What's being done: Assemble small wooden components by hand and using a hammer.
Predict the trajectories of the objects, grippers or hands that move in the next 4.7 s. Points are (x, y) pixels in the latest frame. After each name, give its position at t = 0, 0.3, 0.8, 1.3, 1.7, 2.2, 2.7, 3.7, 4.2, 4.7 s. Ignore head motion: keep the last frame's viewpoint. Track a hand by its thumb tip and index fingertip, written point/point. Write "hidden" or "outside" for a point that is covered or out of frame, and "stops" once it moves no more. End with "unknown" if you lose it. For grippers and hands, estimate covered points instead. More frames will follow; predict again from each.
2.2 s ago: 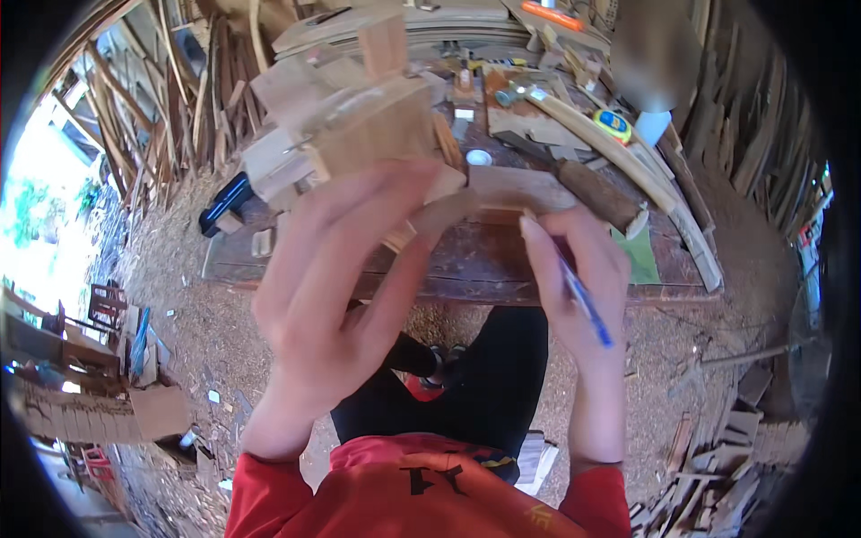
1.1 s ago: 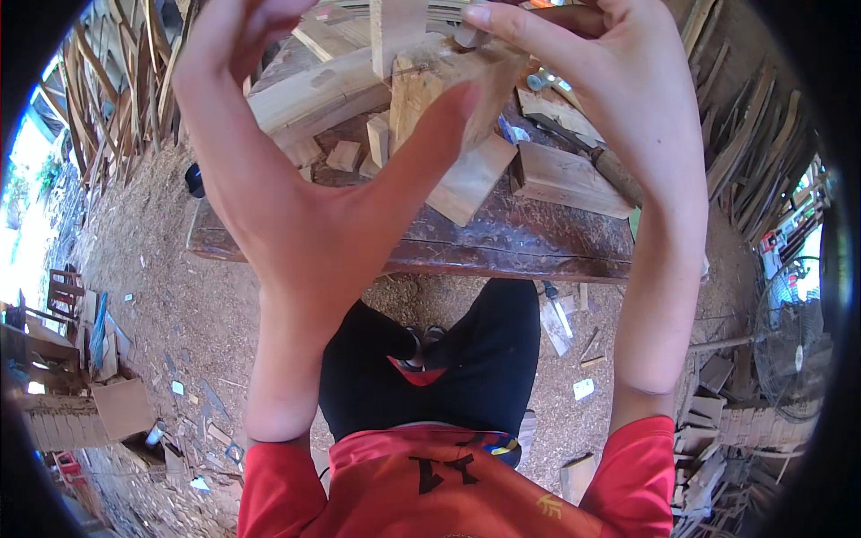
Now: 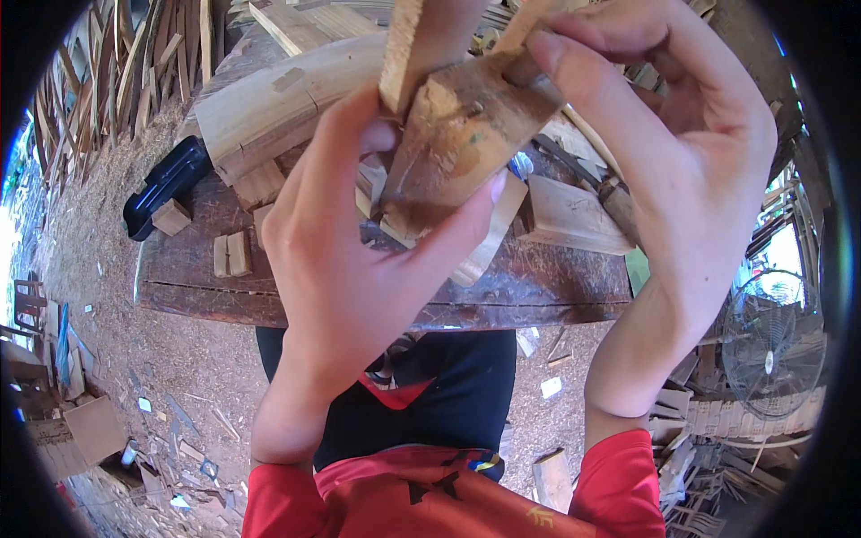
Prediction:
small wooden block with a drawn face: (525, 66) (510, 62) (522, 66) (527, 66) (526, 45) (536, 44) stops
left hand: (458, 186)/(390, 92) (458, 189)/(383, 89) (460, 197)/(398, 89) (465, 195)/(398, 82) (449, 181)/(388, 93) (468, 174)/(407, 73) (437, 213)/(315, 97) (428, 206)/(361, 110) (433, 215)/(356, 111) (483, 189)/(363, 47)
right hand: (530, 45)/(538, 30) (550, 61)/(548, 36) (578, 72)/(571, 38) (559, 50)/(542, 9) (562, 45)/(535, 1) (643, 179)/(622, 138) (555, 248)/(543, 241) (573, 233)/(551, 233) (573, 244)/(554, 241) (523, 105)/(639, 25)

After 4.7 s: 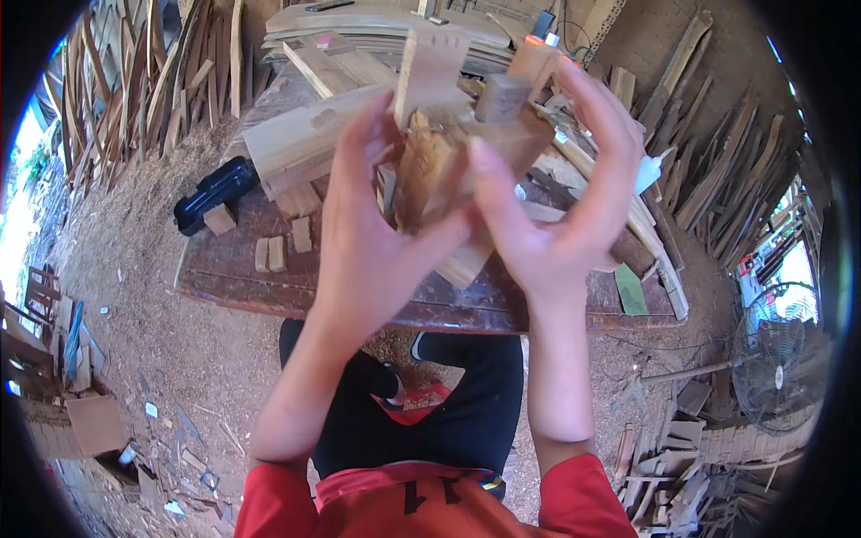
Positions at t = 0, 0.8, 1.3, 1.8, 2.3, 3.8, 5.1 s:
small wooden block with a drawn face: (502, 100) hidden hidden (503, 103) (487, 103) hidden (483, 94)
left hand: (475, 210)/(386, 100) (463, 245)/(434, 173) (461, 245)/(431, 177) (455, 228)/(417, 169) (430, 206)/(397, 146) (430, 205)/(392, 143) (421, 205)/(383, 144)
right hand: (498, 143)/(574, 72) (559, 150)/(537, 124) (554, 164)/(547, 135) (532, 106)/(519, 96) (543, 125)/(531, 91) (569, 171)/(564, 122) (647, 90)/(645, 98)

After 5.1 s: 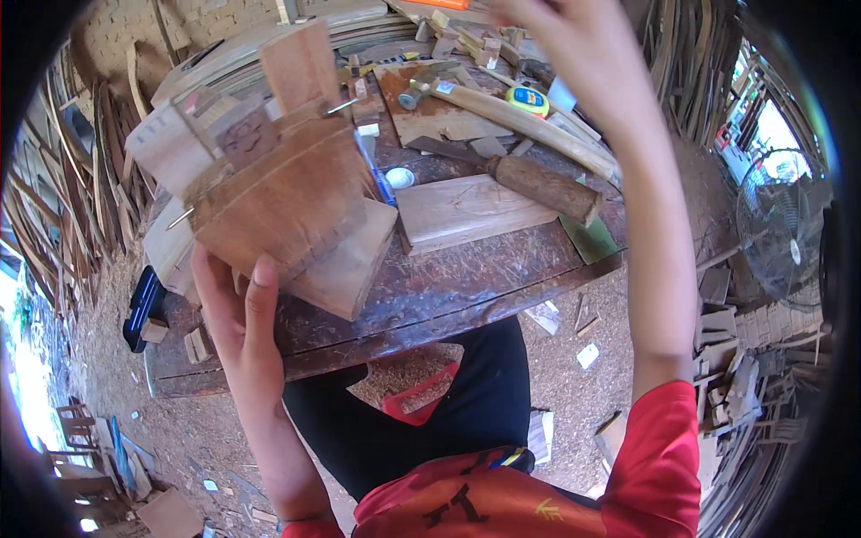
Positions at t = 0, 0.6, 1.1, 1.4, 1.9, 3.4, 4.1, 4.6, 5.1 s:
reddish wooden block with a pale tab: hidden hidden hidden hidden (383, 51) (387, 118) (384, 123) (383, 121) (380, 128)
left hand: (269, 264)/(226, 214) (264, 267)/(225, 216) (282, 255)/(236, 206) (276, 252)/(232, 204) (266, 253)/(227, 208) (266, 224)/(224, 176) (271, 225)/(233, 181) stops
right hand: outside/(492, 1) (331, 105)/(367, 89) (362, 92)/(370, 82) (362, 103)/(372, 85) (385, 53)/(393, 37) (410, 91)/(394, 78) (398, 95)/(385, 74) (372, 130)/(377, 68) (388, 110)/(380, 76)

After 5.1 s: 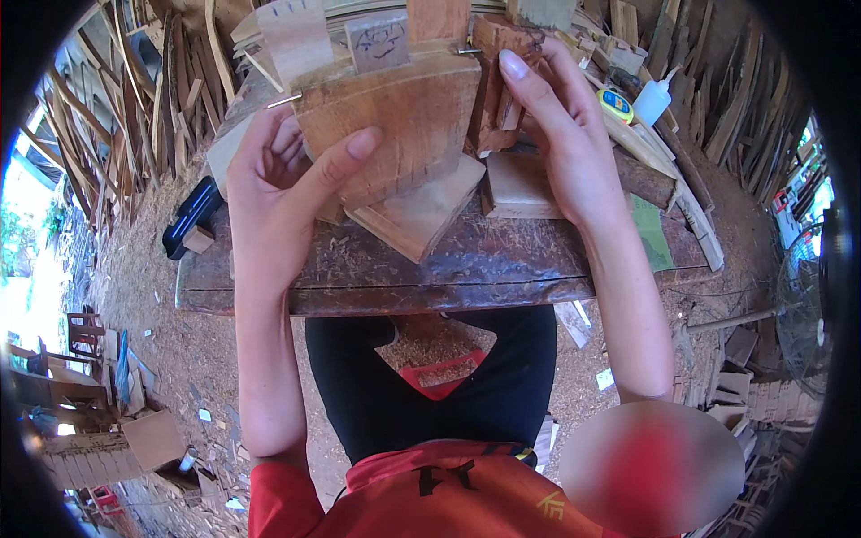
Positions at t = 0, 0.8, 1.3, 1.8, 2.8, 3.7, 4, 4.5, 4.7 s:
reddish wooden block with a pale tab: (502, 81) (508, 90) (516, 66) stops
pale tapered wooden block with a tab: outside outside outside outside outside outside hidden (173, 8) (179, 79)
left hand: (373, 141)/(335, 93) (347, 148)/(283, 87) (196, 161)/(160, 101) (59, 203)/(74, 182) (228, 30)/(265, 25) outside unknown
right hand: (512, 67)/(500, 39) (570, 45)/(530, 37) (721, 174)/(683, 69) unknown

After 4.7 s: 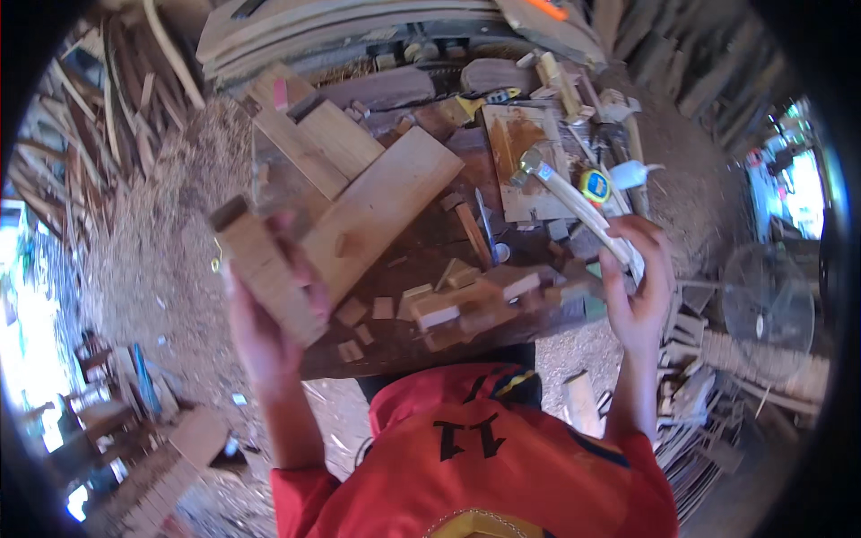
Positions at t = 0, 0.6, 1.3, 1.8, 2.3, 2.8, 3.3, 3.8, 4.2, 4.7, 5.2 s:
pale tapered wooden block with a tab: (269, 273) (232, 328) (269, 417) hidden hidden hidden hidden hidden hidden hidden (312, 392)
left hand: (223, 260)/(285, 212) (227, 327)/(256, 258) (325, 456)/(262, 377) (345, 382)/(351, 387) (343, 319)/(341, 327) (333, 323)/(330, 329) (367, 391)/(367, 394) (367, 398)/(367, 400) (370, 396)/(369, 400) (364, 389)/(366, 392) (313, 426)/(304, 387)
right hand: (614, 253)/(621, 225) (612, 309)/(611, 212) (602, 389)/(610, 369) (516, 361)/(511, 360) (500, 359)/(492, 360) (491, 345)/(489, 346) (522, 338)/(530, 339) (500, 338)/(495, 340) (476, 311)/(468, 312) (532, 292)/(521, 290) (506, 362)/(508, 357)

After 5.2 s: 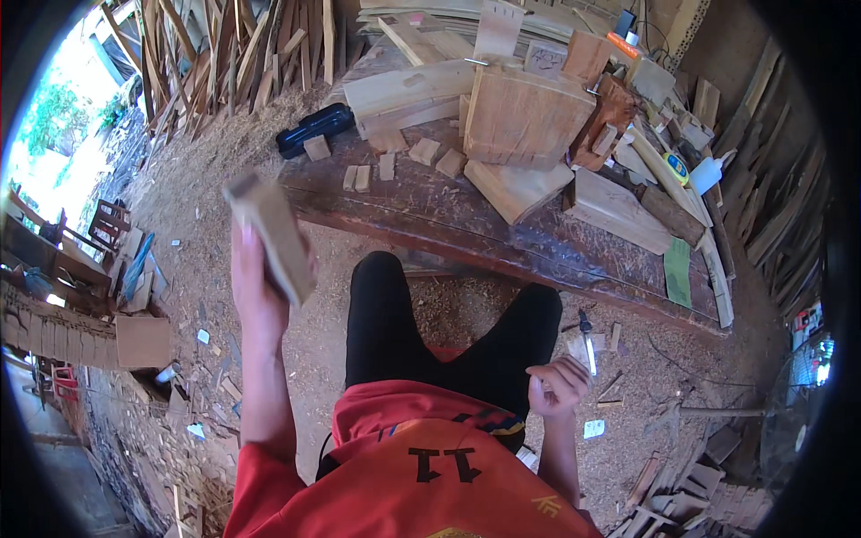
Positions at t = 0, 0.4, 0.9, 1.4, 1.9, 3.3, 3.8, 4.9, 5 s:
pale tapered wooden block with a tab: (273, 239) (385, 71) (426, 75) (430, 79) (426, 80) (432, 85) (399, 82) (351, 212) (369, 213)
left hand: (240, 228)/(272, 197) (371, 42)/(383, 25) (410, 41)/(429, 48) (419, 45)/(429, 48) (414, 48)/(418, 39) (440, 60)/(433, 43) (371, 47)/(373, 39) (301, 211)/(329, 177) (324, 219)/(345, 183)
right hand: (535, 371)/(538, 371) (663, 207)/(690, 175) (623, 157)/(648, 115) (617, 154)/(639, 115) (615, 150)/(637, 118) (622, 156)/(640, 117) (637, 165)/(664, 127) (398, 269)/(397, 189) (399, 281)/(406, 197)

